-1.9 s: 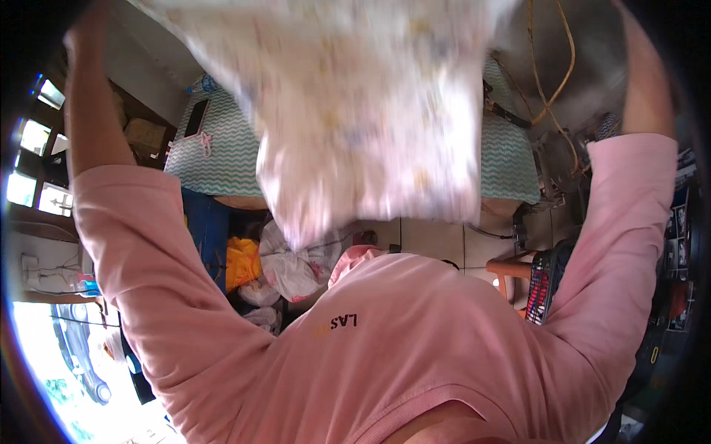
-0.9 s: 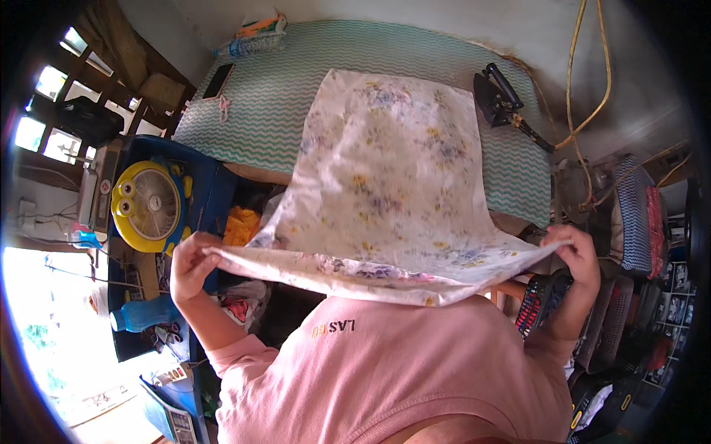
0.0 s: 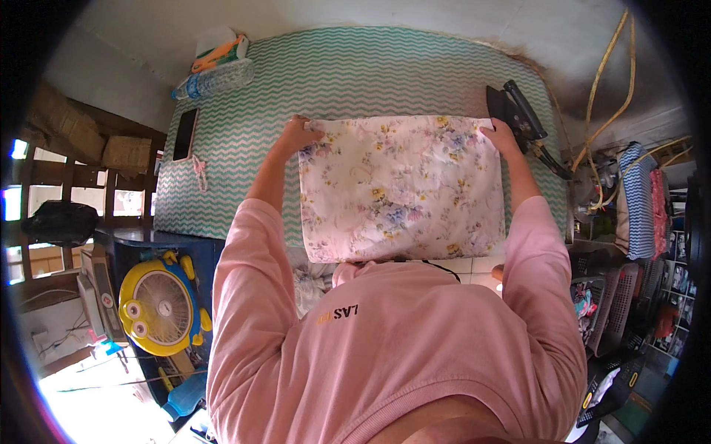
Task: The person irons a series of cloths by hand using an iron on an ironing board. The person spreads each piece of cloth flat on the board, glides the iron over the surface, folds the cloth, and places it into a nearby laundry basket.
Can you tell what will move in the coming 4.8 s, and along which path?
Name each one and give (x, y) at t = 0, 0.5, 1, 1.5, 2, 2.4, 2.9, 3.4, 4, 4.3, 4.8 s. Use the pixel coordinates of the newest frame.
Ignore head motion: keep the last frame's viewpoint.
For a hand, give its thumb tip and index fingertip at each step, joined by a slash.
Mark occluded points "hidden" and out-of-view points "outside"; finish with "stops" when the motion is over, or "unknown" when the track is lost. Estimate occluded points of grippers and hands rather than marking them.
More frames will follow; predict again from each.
white floral cloth: (400, 189) (394, 186) (388, 189) (385, 123) (392, 122) (394, 119) (396, 125) (388, 128) (371, 143) (377, 141) (381, 121)
black steam iron: (515, 113) (515, 113) (515, 113) (515, 113) (515, 113) (515, 113) (515, 113) (500, 102) (344, 107) (358, 122) (428, 72)
left hand: (319, 135)/(312, 124) (317, 134)/(316, 132) (298, 149)/(293, 144) (224, 96)/(224, 83) (320, 83)/(304, 64) (311, 157)/(291, 150) (300, 183)/(295, 185) (301, 168)/(297, 171) stops
right hand: (478, 127)/(485, 118) (475, 136)/(478, 124) (462, 132)/(468, 124) (558, 64)/(549, 57) (474, 73)/(479, 65) (486, 159)/(495, 157) (521, 111)/(529, 106) (503, 100)/(510, 103) (316, 105)/(334, 99) (335, 125)/(350, 119) (408, 58)/(426, 63)

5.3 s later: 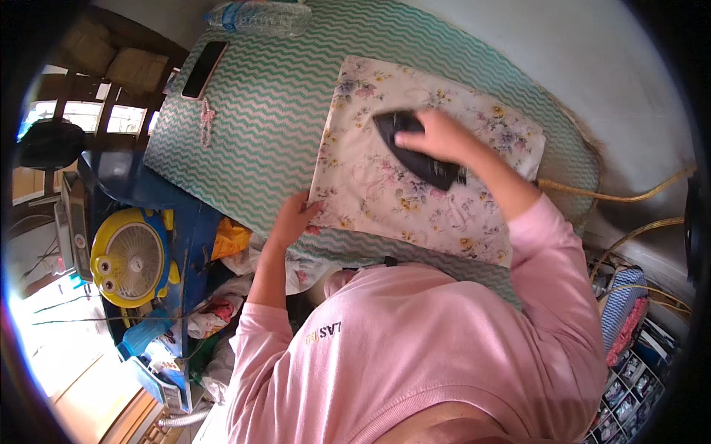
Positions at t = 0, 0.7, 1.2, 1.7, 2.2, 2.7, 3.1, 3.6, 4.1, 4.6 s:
white floral cloth: (417, 189) (417, 189) (417, 189) (449, 166) (494, 188) (494, 184) (491, 194) (488, 189) (562, 135) (450, 192)
black steam iron: (420, 150) (439, 236) (490, 213) (566, 166) (573, 169) stops
left hand: (319, 199)/(317, 204) (358, 162)/(354, 134) unknown
right hand: (402, 138)/(413, 123) (423, 246)/(439, 228) (488, 198)/(497, 183) (572, 139)/(587, 140) (399, 167)/(393, 158) (492, 211)/(491, 198) (508, 248)/(505, 246) (501, 249)/(508, 245) (601, 238)/(608, 209) (574, 173)/(591, 165)

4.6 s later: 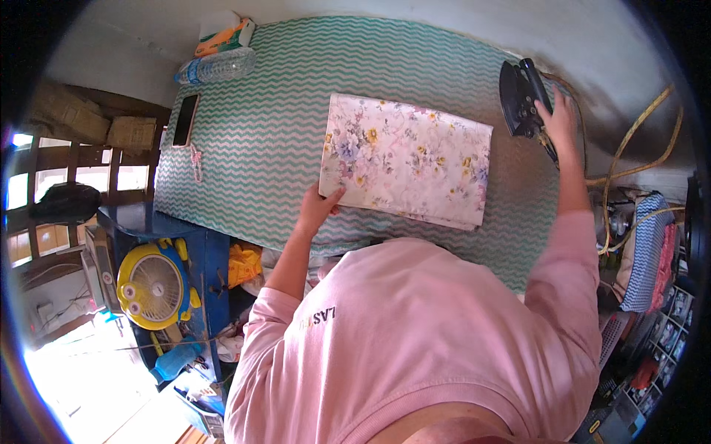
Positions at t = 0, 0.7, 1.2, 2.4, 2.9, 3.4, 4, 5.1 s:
white floral cloth: (405, 160) (392, 160) (386, 179) (386, 179) (386, 179) (386, 179) (410, 161) (481, 403)
black steam iron: (524, 98) (476, 147) (357, 132) (407, 141) (360, 184) (408, 181) (521, 133) (523, 133)
left hand: (336, 185)/(334, 186) (328, 188)/(328, 190) (308, 188)/(309, 188) (320, 188)/(314, 183) (255, 216)/(255, 212) (292, 169)/(284, 158) (335, 179)/(322, 159) (488, 366)/(491, 357)
right hand: (537, 105)/(552, 90) (470, 146)/(481, 132) (323, 124)/(343, 119) (382, 128)/(398, 122) (330, 194)/(335, 174) (385, 194)/(394, 175) (525, 106)/(539, 105) (478, 433)/(480, 426)

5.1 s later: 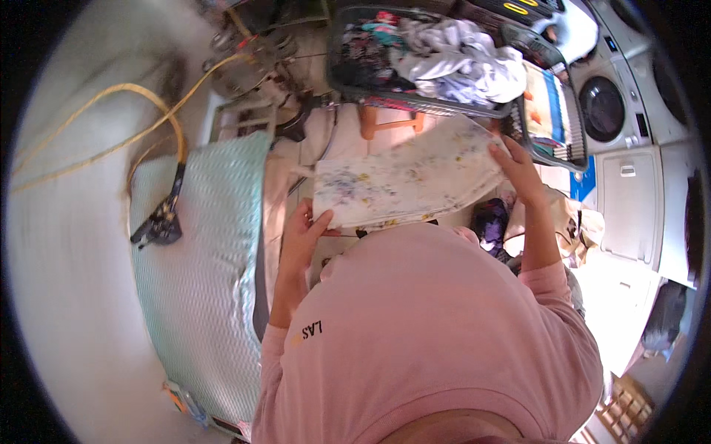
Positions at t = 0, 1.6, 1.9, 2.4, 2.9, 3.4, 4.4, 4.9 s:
white floral cloth: (411, 180) (544, 93) stops
teal floral cloth: (383, 31) (381, 29) (392, 1) (375, 37) (367, 160) (307, 190) (199, 288) (197, 293)
left hand: (326, 211)/(324, 202) (388, 42)/(386, 44) (366, 7)/(364, 5) (360, 37)/(340, 27) (421, 151)/(415, 141) (265, 303)/(251, 303) (216, 344)/(216, 338) (173, 316)/(156, 310)
right hand: (490, 148)/(487, 140) (514, 87)/(517, 79) (449, 74)/(445, 52) (406, 107)/(387, 76) (429, 176)/(388, 173) (261, 173)/(260, 184) (215, 170)/(215, 165) (185, 300)/(178, 297)

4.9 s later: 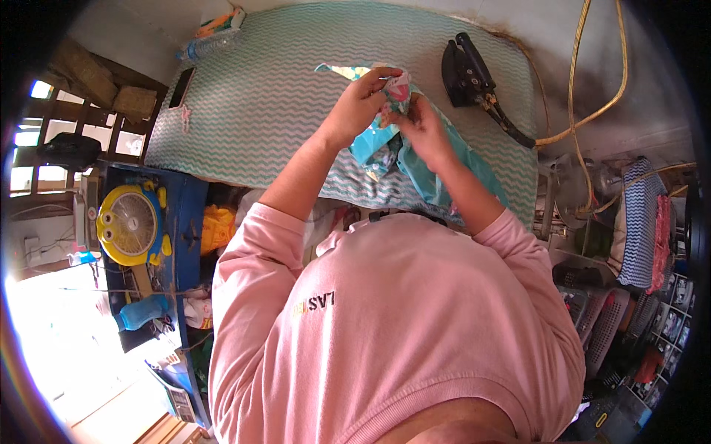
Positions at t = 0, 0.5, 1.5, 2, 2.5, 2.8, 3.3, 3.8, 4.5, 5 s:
teal floral cloth: (411, 150) (408, 127) (460, 239) (475, 320) (353, 233) (340, 128) (352, 134) (345, 131) (345, 126) (349, 131)
left hand: (381, 98)/(389, 67) (365, 57)/(367, 47) (430, 253)/(428, 251) (430, 234)/(436, 238) (199, 207)/(197, 191) (214, 76)/(216, 74) (282, 129)/(280, 128) (282, 105)/(276, 97) (269, 94)/(264, 88) (282, 126)/(283, 115)
right hand: (396, 117)/(398, 102) (446, 125)/(447, 113) (480, 334)/(491, 330) (523, 368)/(532, 364) (558, 194)/(564, 171) (453, 33)/(458, 31) (441, 122)/(452, 116) (427, 77)/(429, 68) (421, 71)/(429, 64) (423, 101)/(427, 96)

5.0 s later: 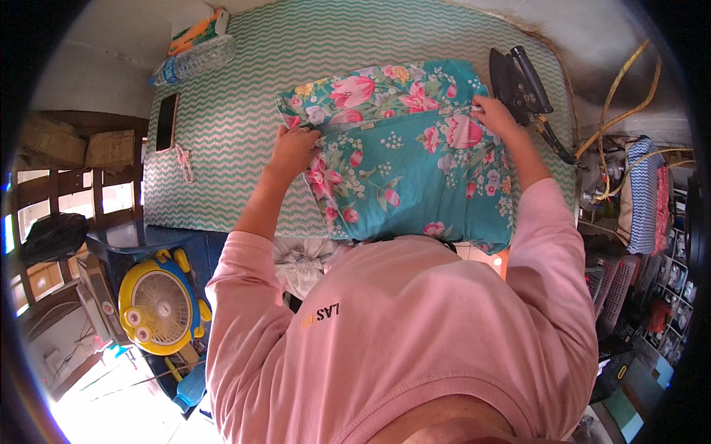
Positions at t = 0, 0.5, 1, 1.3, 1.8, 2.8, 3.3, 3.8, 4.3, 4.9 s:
teal floral cloth: (400, 153) (402, 151) (394, 154) (390, 156) (397, 153) (388, 151) (387, 156) (393, 160) (411, 174) (407, 186)
left hand: (318, 153)/(316, 139) (310, 135)/(313, 121) (309, 132)/(307, 120) (304, 132)/(303, 118) (296, 147)/(297, 134) (287, 115)/(286, 120) (290, 143)/(287, 146) (304, 205)/(305, 207) (311, 219)/(315, 223) (350, 260)/(351, 257)
right hand: (472, 113)/(475, 107) (465, 105)/(465, 96) (377, 128)/(376, 107) (348, 120)/(345, 105) (486, 87)/(482, 81) (460, 67)/(472, 57) (448, 110)/(465, 85) (483, 131)/(494, 117) (514, 205)/(518, 202) (510, 230)/(501, 231)

